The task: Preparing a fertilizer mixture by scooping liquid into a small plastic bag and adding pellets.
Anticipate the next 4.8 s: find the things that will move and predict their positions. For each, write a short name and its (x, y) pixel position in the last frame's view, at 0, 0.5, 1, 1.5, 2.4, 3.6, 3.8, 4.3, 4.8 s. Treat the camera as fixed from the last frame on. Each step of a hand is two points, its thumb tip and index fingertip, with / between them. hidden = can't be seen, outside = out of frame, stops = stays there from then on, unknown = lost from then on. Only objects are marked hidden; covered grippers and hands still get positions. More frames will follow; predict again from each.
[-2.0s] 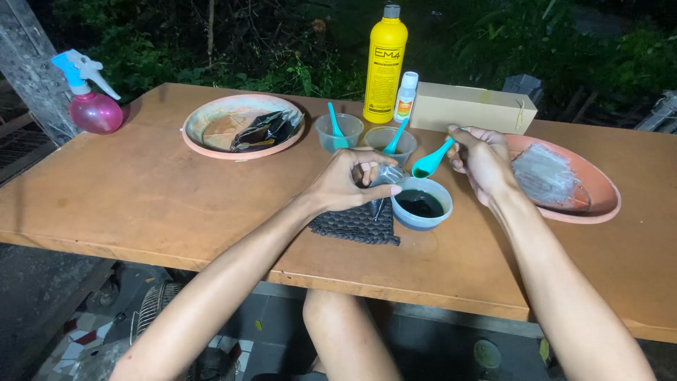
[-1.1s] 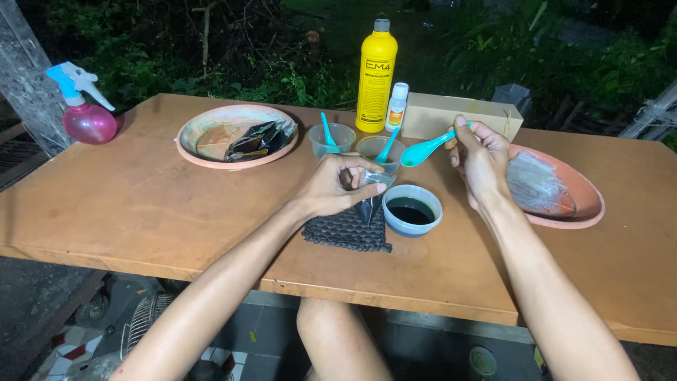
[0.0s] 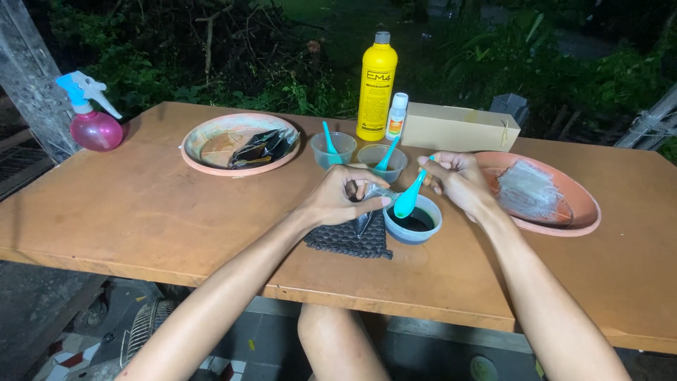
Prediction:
teal plastic spoon: (410, 194) (408, 202) (410, 200) (423, 176) (426, 158) (420, 181) (417, 187) (410, 198) (409, 201)
right hand: (419, 158)/(420, 170) (413, 169)/(415, 183) (417, 165)/(419, 179) (442, 144)/(438, 156) (459, 125)/(449, 138) (433, 145)/(433, 161) (428, 151)/(428, 165) (416, 164)/(419, 178) (414, 170)/(415, 183)

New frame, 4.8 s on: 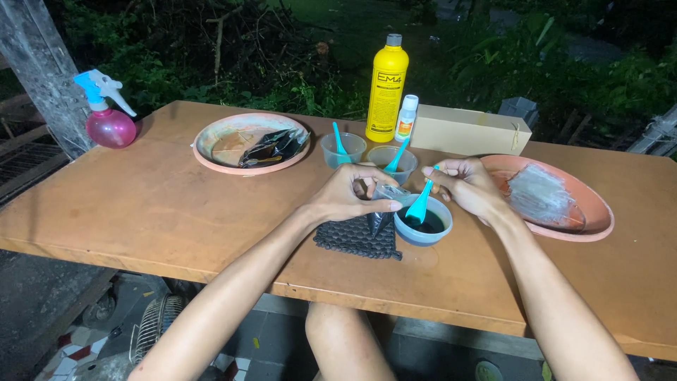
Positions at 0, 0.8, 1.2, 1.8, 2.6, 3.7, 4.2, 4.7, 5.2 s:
teal plastic spoon: (420, 202) (435, 176) (415, 172) (440, 167) (420, 203) (431, 169) (401, 178) (439, 165) (427, 190)
left hand: (395, 207)/(397, 185) (393, 211)/(395, 185) (396, 209)/(393, 186) (391, 202)/(391, 185) (393, 209)/(393, 190) (388, 198)/(384, 191) (391, 200)/(386, 189) (395, 210)/(373, 202) (396, 207)/(372, 205)
right hand: (426, 171)/(427, 184) (452, 146)/(450, 158) (441, 140)/(436, 156) (466, 134)/(459, 146) (426, 166)/(427, 180) (454, 141)/(447, 154) (423, 152)/(422, 161) (470, 127)/(461, 145) (446, 152)/(440, 167)

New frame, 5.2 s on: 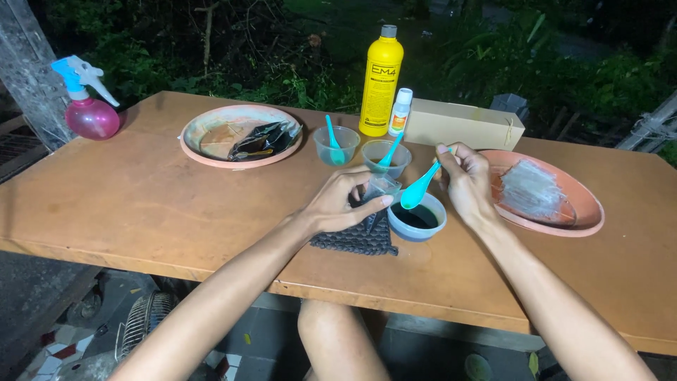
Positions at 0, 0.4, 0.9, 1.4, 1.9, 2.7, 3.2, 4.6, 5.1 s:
teal plastic spoon: (421, 185) (414, 193) (415, 196) (419, 192) (428, 170) (437, 157) (422, 178) (416, 192) (415, 194)
left hand: (391, 202)/(366, 200) (388, 204)/(385, 185) (385, 203)/(385, 180) (385, 202)/(385, 181) (385, 202)/(382, 183) (383, 198)/(382, 184) (382, 193)/(380, 189) (385, 203)/(385, 184) (384, 198)/(384, 182)
right hand: (441, 146)/(435, 162) (431, 157)/(427, 173) (431, 159)/(426, 176) (434, 157)/(430, 175) (457, 144)/(449, 159) (478, 129)/(465, 139) (446, 142)/(439, 157) (430, 159)/(430, 175) (430, 161)/(429, 177)

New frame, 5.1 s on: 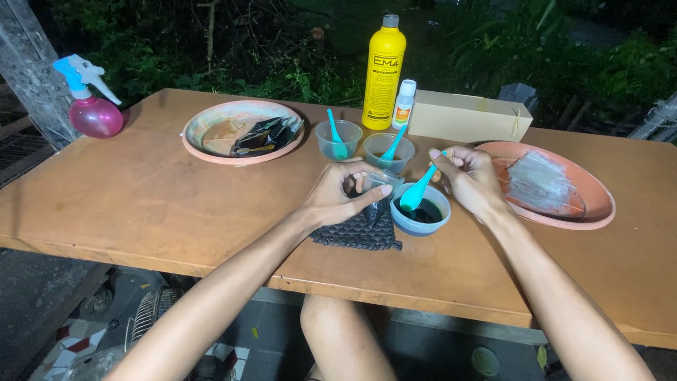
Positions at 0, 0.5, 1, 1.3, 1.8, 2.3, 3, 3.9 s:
teal plastic spoon: (418, 187) (416, 190) (422, 183) (434, 173) (435, 158) (404, 159) (424, 184) (415, 193)
right hand: (433, 153)/(433, 170) (429, 155)/(429, 174) (438, 149)/(433, 165) (453, 141)/(448, 154) (465, 127)/(456, 142) (440, 127)/(429, 139) (440, 147)/(438, 166) (425, 158)/(428, 178)

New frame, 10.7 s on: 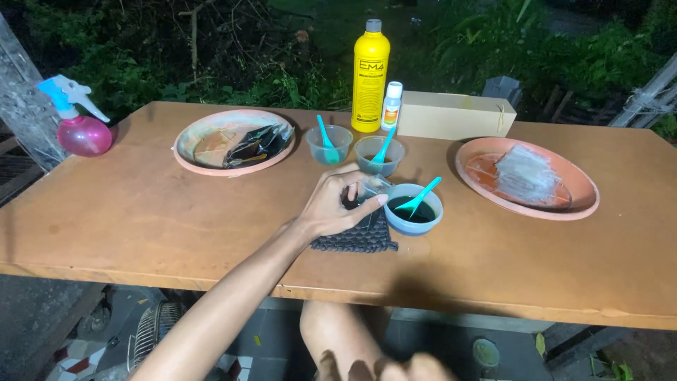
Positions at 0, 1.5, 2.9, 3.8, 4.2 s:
teal plastic spoon: (417, 200) (400, 198) (408, 193) (420, 167) (393, 175)
right hand: outside/(335, 334) (393, 182)/(400, 190) (412, 167)/(420, 184) (432, 145)/(431, 157) (408, 153)/(408, 160)

